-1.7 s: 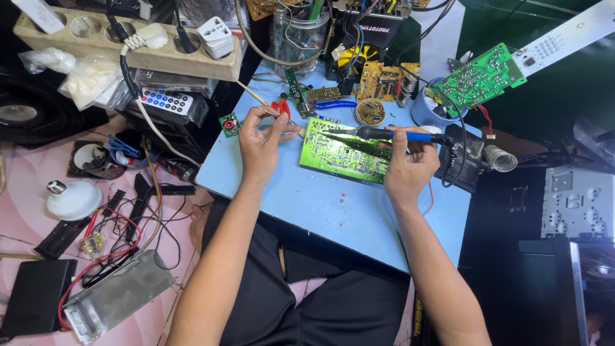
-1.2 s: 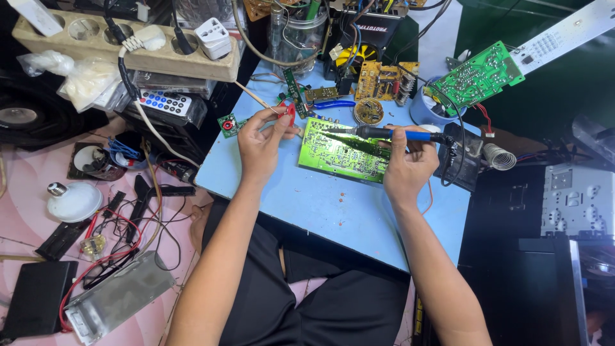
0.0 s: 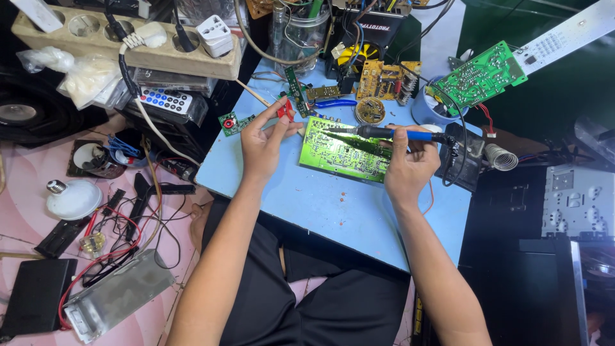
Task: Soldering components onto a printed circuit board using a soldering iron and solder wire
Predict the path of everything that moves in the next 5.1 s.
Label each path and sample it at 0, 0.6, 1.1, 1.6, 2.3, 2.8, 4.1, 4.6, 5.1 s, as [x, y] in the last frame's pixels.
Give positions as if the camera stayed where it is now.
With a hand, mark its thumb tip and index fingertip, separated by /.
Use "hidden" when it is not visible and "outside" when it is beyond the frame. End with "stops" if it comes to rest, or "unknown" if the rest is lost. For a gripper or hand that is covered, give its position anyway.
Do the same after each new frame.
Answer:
blue-handled soldering iron: [384, 133] [385, 132] [385, 133] [385, 133] [385, 133] [386, 134] [459, 59] [448, 69] [445, 70]
red solder wire spool: [285, 111] [290, 122] [289, 123] [286, 115] [284, 118] [282, 111] [287, 111] [310, 103] [332, 101]
left hand: [287, 119]/[286, 99] [280, 115]/[284, 105] [281, 115]/[285, 101] [276, 113]/[285, 103] [290, 119]/[283, 102] [281, 113]/[273, 107] [286, 115]/[284, 101] [310, 104]/[313, 90] [342, 107]/[329, 90]
right hand: [400, 129]/[401, 130] [400, 128]/[401, 130] [400, 128]/[400, 130] [399, 128]/[399, 130] [399, 129]/[399, 130] [401, 128]/[400, 131] [459, 54]/[465, 49] [433, 70]/[437, 64] [437, 65]/[443, 71]

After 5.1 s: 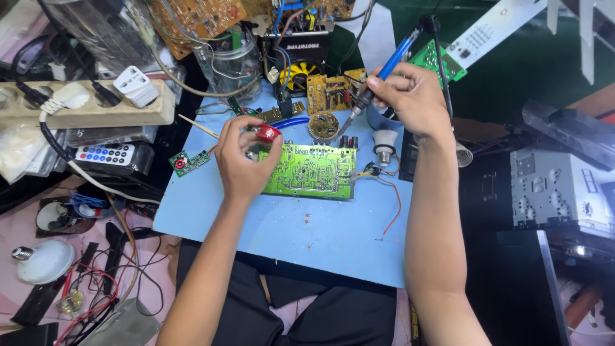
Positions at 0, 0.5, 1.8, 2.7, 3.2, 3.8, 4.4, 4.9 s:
blue-handled soldering iron: [377, 83] [369, 86] [356, 95] [355, 97] stops
red solder wire spool: [267, 134] [289, 131] [284, 135] stops
left hand: [279, 138]/[261, 123] [297, 134]/[291, 118] [293, 139]/[284, 126] stops
right hand: [367, 79]/[375, 84] [360, 82]/[363, 83] [348, 90]/[366, 85] [345, 90]/[364, 87] stops

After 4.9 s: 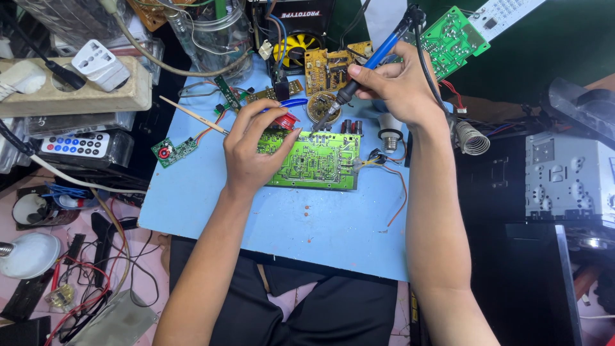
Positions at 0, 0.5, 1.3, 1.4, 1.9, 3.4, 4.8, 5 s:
blue-handled soldering iron: [360, 77] [359, 78] [367, 79] [366, 78] [370, 80] [370, 80] [375, 73] [376, 72]
red solder wire spool: [285, 121] [285, 121] [281, 119] [282, 119] [281, 120] [282, 121] [269, 117] [270, 115]
left hand: [297, 126]/[285, 112] [296, 126]/[286, 112] [293, 125]/[280, 110] [293, 124]/[280, 110] [293, 125]/[280, 109] [294, 126]/[281, 110] [277, 130]/[271, 102] [278, 133]/[271, 99]
right hand: [350, 68]/[378, 67] [349, 70]/[374, 67] [359, 71]/[374, 68] [358, 73]/[373, 67] [367, 76]/[373, 63] [360, 73]/[378, 68] [366, 64]/[376, 60] [366, 63]/[379, 62]

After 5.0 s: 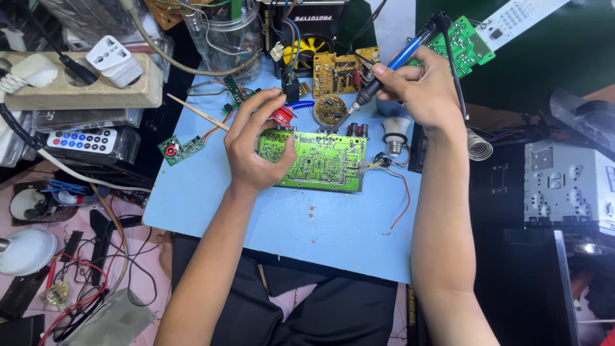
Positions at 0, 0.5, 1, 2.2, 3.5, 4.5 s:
red solder wire spool: [282, 116] [286, 123] [283, 118] [287, 118] [299, 122] [201, 102]
left hand: [289, 134]/[284, 100] [291, 123]/[293, 109] [287, 123]/[288, 103] [294, 131]/[288, 125] [299, 137]/[315, 125] [180, 107]/[184, 90]
right hand: [375, 68]/[387, 67] [381, 64]/[394, 63] [381, 64]/[393, 63] [382, 63]/[395, 63] [387, 63]/[400, 62] [387, 61]/[399, 60]

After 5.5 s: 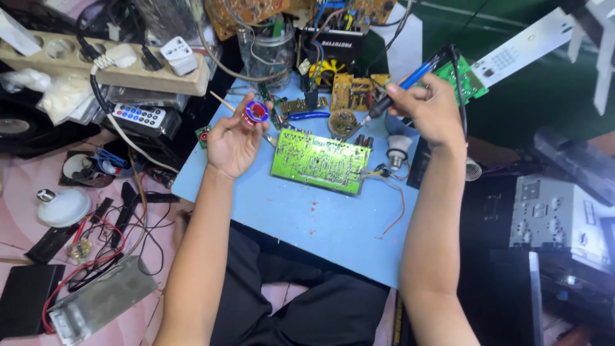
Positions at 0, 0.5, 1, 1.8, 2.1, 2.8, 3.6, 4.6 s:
blue-handled soldering iron: [395, 94] [402, 87] [406, 88] [404, 89] [402, 87] [405, 89] [409, 90] [398, 86]
red solder wire spool: [256, 113] [270, 112] [275, 121] [277, 119] [279, 120] [280, 124] [282, 128] [270, 115]
left hand: [239, 119]/[250, 94] [258, 119]/[261, 94] [262, 123]/[265, 111] [269, 129]/[271, 118] [272, 134]/[273, 120] [276, 137]/[275, 126] [277, 139]/[277, 135] [271, 129]/[279, 128]
right hand: [389, 87]/[398, 86] [393, 82]/[401, 81] [398, 80]/[407, 81] [398, 79]/[408, 80] [395, 79]/[405, 80] [400, 81]/[409, 81] [405, 82]/[412, 82] [395, 80]/[396, 80]

